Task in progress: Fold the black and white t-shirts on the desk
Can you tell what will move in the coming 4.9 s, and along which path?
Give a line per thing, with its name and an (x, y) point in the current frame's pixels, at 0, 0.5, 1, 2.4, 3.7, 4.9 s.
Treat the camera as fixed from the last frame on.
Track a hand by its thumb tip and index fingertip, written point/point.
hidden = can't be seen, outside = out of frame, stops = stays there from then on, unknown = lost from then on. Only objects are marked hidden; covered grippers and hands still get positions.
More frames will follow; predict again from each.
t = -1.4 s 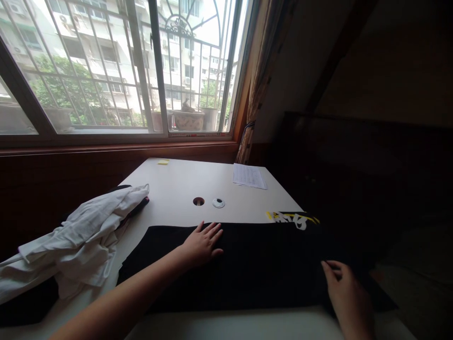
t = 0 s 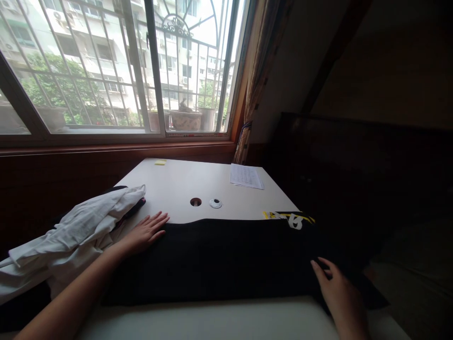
plain black t-shirt: (226, 263) (227, 264) (246, 269) (205, 272) (231, 276) (231, 281)
left hand: (164, 233)/(170, 218) (154, 233)/(160, 221) (160, 237)/(168, 225) (159, 240)/(169, 231) (186, 239)/(189, 239) (201, 243)/(200, 239)
right hand: (315, 262)/(319, 262) (319, 258)/(317, 249) (343, 253)/(346, 251) (264, 270)/(262, 247) outside/(235, 335) outside/(229, 339)

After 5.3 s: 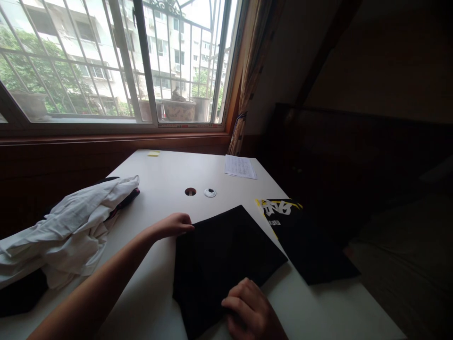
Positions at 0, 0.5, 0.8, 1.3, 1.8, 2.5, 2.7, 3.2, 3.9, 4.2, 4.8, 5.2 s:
plain black t-shirt: (223, 260) (219, 262) (217, 264) (216, 263) (215, 262) (213, 260) (214, 255) (208, 256) (206, 249) (197, 259) (197, 262) (195, 264)
left hand: (197, 229)/(191, 230) (183, 228)/(181, 224) (175, 231)/(176, 227) (172, 234)/(174, 232) (173, 230)/(175, 224) (172, 228)/(176, 225) (175, 232)/(180, 232) (172, 249)/(182, 246) (167, 225)/(166, 228) (166, 226)/(165, 227) (167, 231)/(164, 229) (168, 231)/(161, 230)
right hand: (236, 310)/(224, 308) (219, 325)/(210, 328) (209, 327)/(200, 332) (197, 338)/(197, 321) outside/(182, 315) outside/(177, 315) (181, 338)/(175, 298) (240, 257)/(232, 245) (249, 254)/(245, 256) (234, 281)/(227, 281) (217, 237)/(213, 226) (212, 234)/(210, 222)

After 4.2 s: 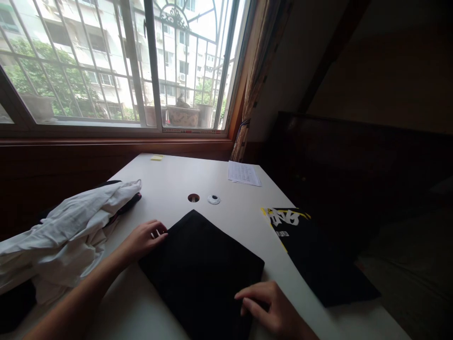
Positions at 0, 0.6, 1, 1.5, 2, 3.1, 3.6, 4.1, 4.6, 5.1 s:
plain black t-shirt: (202, 274) (202, 277) (200, 278) (197, 280) (196, 280) (202, 282) stops
left hand: (169, 235)/(167, 236) (170, 240)/(166, 238) (170, 240)/(163, 239) (171, 234)/(166, 237) (173, 231)/(170, 233) (173, 244)/(171, 241) (173, 241)/(170, 241) (173, 234)/(171, 237) (172, 231)/(166, 234) (173, 232)/(178, 228)
right hand: (244, 301)/(236, 301) (223, 248)/(219, 236) (218, 245)/(215, 231) (222, 258)/(217, 240) (226, 258)/(217, 240) (223, 243)/(217, 239) (225, 244)/(213, 226) (215, 230)/(215, 228) (216, 224)/(215, 222) (218, 223)/(216, 223)

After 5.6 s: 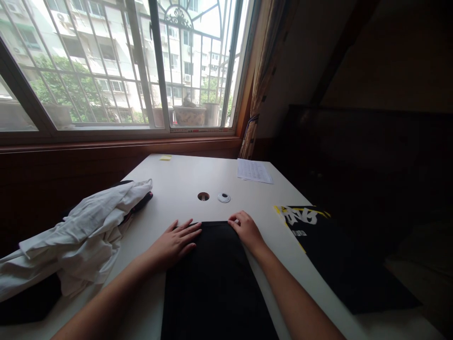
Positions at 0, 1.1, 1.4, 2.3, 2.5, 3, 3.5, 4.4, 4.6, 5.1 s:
plain black t-shirt: (215, 281) (212, 256) (224, 240) (223, 247) (223, 244) (221, 246) (222, 246) (226, 266) stops
left hand: (194, 246)/(204, 232) (178, 223)/(184, 216) (176, 220)/(181, 217) (195, 256)/(207, 243) (218, 301)/(233, 268) (234, 333)/(264, 317) outside/(264, 327) (192, 232)/(191, 223) stops
right hand: (232, 222)/(229, 223) (229, 228)/(228, 221) (240, 233)/(249, 243) (247, 224)/(245, 226) (245, 224)/(245, 225) (236, 224)/(228, 215) (239, 224)/(235, 213) (252, 255)/(259, 254) (243, 235)/(247, 238) (240, 231)/(238, 226)

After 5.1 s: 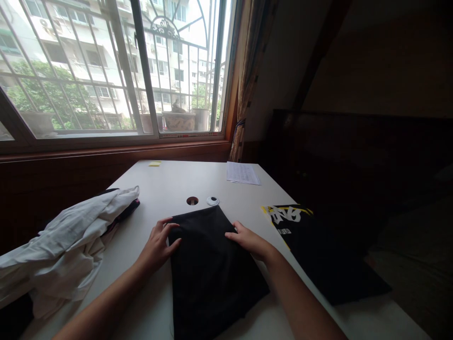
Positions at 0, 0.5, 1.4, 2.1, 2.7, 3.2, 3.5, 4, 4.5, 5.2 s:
plain black t-shirt: (211, 268) (234, 259) hidden (313, 247) (318, 247) (322, 251) (325, 253) (327, 248) (324, 243) (325, 243)
left hand: (179, 239)/(180, 228) (177, 236)/(178, 229) (177, 239)/(180, 232) (178, 241)/(180, 235) (179, 243)/(183, 237) stops
right hand: (226, 233)/(224, 229) (245, 225)/(243, 226) unknown

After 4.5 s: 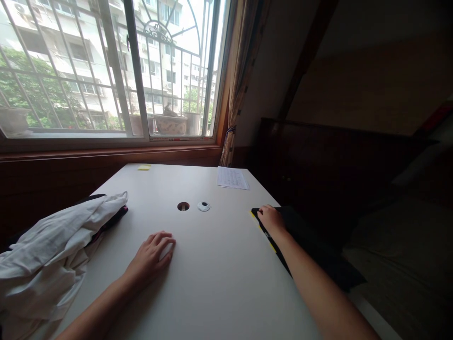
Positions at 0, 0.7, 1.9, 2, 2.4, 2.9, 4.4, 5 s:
right hand: (259, 212)/(259, 214) (262, 224)/(262, 220) (275, 220)/(274, 214) (278, 230)/(278, 221) (291, 259)/(286, 243) (302, 274)/(296, 254) (291, 234)/(294, 226) (273, 222)/(274, 214)

